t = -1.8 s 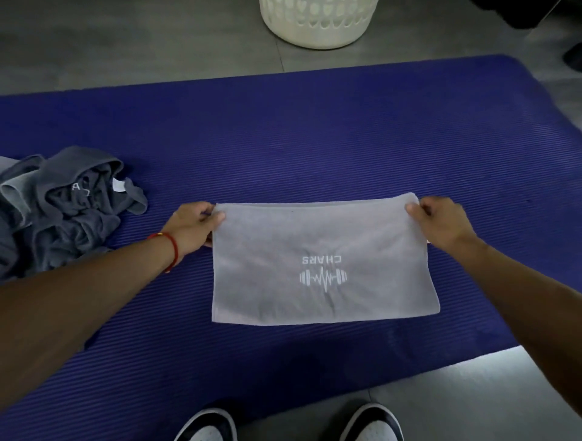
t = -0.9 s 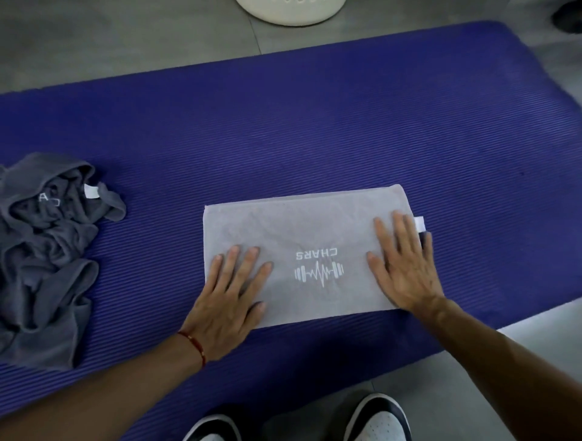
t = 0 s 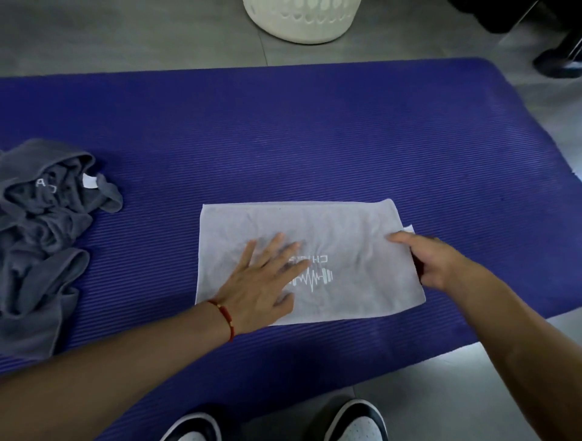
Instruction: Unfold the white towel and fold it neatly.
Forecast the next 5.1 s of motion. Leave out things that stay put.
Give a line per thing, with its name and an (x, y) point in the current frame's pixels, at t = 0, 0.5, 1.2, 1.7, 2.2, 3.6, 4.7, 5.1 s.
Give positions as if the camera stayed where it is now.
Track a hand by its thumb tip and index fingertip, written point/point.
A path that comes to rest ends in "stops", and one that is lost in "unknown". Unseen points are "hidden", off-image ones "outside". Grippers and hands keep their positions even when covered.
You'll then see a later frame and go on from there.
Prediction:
white towel with dumbbell logo: (307, 261) (264, 261) (259, 263) (260, 264) (317, 270) (298, 279) (360, 154) outside
left hand: (290, 291)/(306, 256) (247, 229)/(266, 237) (211, 258)/(205, 258) (208, 260)/(197, 237) (282, 345)/(305, 294) (252, 258)/(241, 263) (308, 117)/(296, 127) outside
right hand: (384, 240)/(385, 246) (253, 238)/(254, 224) (296, 251)/(292, 237) (288, 215)/(300, 201) (371, 282)/(383, 283) (308, 281)/(307, 251) (422, 144)/(410, 127) outside

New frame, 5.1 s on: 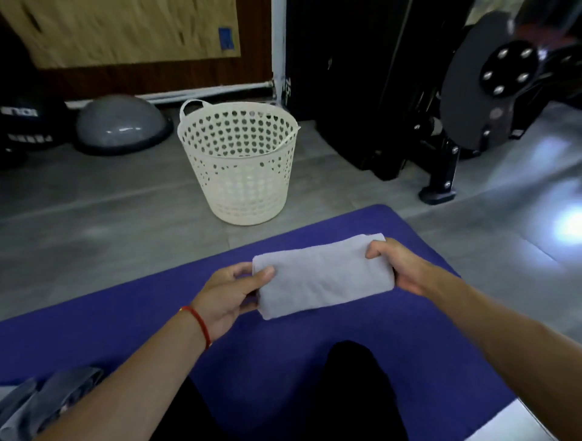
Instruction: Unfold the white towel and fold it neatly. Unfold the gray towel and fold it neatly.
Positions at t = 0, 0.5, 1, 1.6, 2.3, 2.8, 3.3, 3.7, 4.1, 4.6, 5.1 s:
white towel with dumbbell logo: (323, 276) (359, 228) (350, 222) (351, 222) (343, 222) stops
gray towel with dumbbell logo: (59, 396) (59, 396) (59, 396) (59, 396) (59, 396) (59, 396) (59, 396) (59, 396) (72, 440) outside (191, 396)
left hand: (273, 271)/(273, 268) (331, 225)/(331, 229) (333, 218)/(330, 225) (333, 221)/(330, 227) (271, 331)/(266, 289) (271, 334)/(268, 291) (251, 356)/(254, 335) outside (63, 422)/(68, 424) (145, 432)/(156, 431) (127, 381)/(145, 368)
right hand: (367, 256)/(351, 255) (382, 211)/(385, 209) (369, 210)/(372, 211) (342, 217)/(355, 207) (287, 340)/(283, 294) (289, 342)/(283, 296) (281, 373)/(263, 356) (197, 425)/(179, 421) (222, 421)/(208, 412) (157, 421)/(150, 421) (259, 384)/(263, 368)

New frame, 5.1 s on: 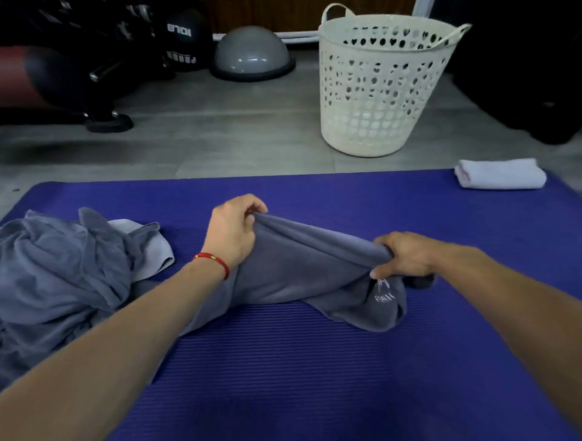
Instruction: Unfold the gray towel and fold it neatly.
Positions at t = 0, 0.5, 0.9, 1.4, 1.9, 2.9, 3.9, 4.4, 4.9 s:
gray towel with dumbbell logo: (291, 268) (270, 305) (261, 320) (277, 317) (291, 328) (307, 303) (336, 246) (445, 72) (425, 161)
left hand: (243, 219)/(261, 214) (266, 334)/(276, 328) (200, 335)/(202, 332) (304, 344)/(308, 342) (226, 315)/(212, 297) (239, 244)/(241, 246) (232, 108)/(235, 106) outside outside
right hand: (369, 278)/(375, 265) (352, 298)/(341, 273) (319, 323)/(309, 310) (321, 313)/(298, 298) (311, 315)/(303, 310) (360, 298)/(349, 282) (541, 153)/(545, 148) unknown

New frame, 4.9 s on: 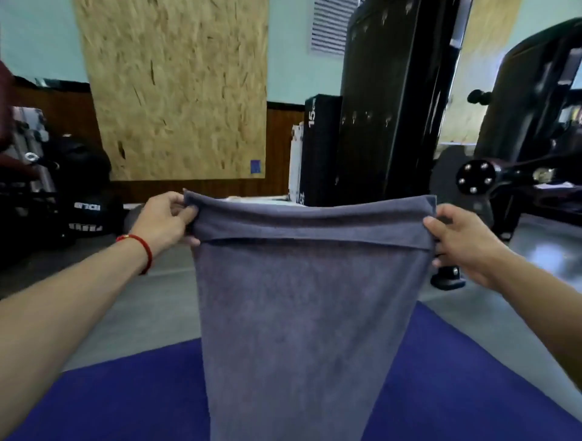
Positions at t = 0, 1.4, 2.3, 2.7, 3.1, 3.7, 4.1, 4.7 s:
gray towel with dumbbell logo: (305, 341) (391, 421) (392, 416) (352, 438) outside outside outside outside
left hand: (191, 208)/(193, 209) (382, 376)/(382, 362) outside outside outside outside outside outside
right hand: (426, 219)/(422, 226) outside/(466, 429) outside outside outside outside outside (131, 399)/(127, 397)

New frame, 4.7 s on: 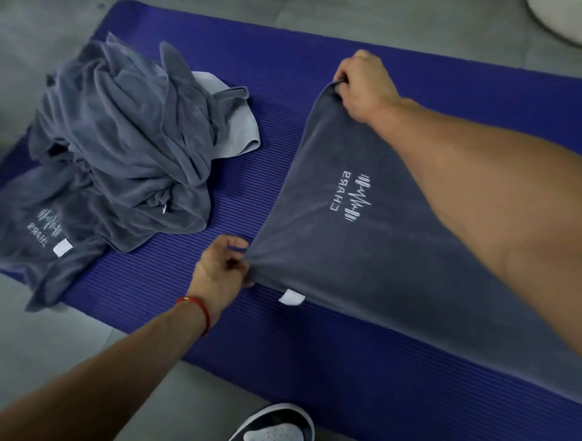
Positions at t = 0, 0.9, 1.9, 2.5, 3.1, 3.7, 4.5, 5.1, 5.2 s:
gray towel with dumbbell logo: (446, 273) (520, 275) (517, 284) (512, 276) (545, 294) (558, 281) (502, 270) stops
left hand: (242, 265)/(245, 249) (348, 341)/(383, 332) (360, 328)/(366, 331) (368, 333)/(362, 322) (495, 348)/(528, 337) outside (450, 311)/(480, 291) (284, 234)/(296, 223) (287, 203)/(294, 192)
right hand: (343, 85)/(338, 82) (529, 410)/(528, 406) (547, 417)/(547, 402) outside outside outside (510, 347)/(534, 305) (275, 276)/(294, 253) (250, 287)/(274, 254)

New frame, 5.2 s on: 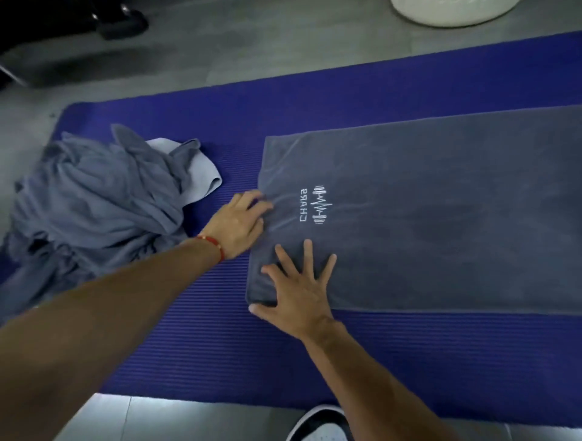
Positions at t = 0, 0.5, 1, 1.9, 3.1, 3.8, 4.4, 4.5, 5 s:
gray towel with dumbbell logo: (464, 216) (450, 229) (453, 222) (536, 229) (521, 235) (527, 233) outside outside (499, 12)
left hand: (261, 219)/(265, 209) (286, 141)/(288, 141) (268, 138)/(284, 138) outside outside outside outside outside outside
right hand: (251, 305)/(264, 269) (261, 302)/(260, 276) (268, 284)/(269, 284) outside outside outside outside unknown

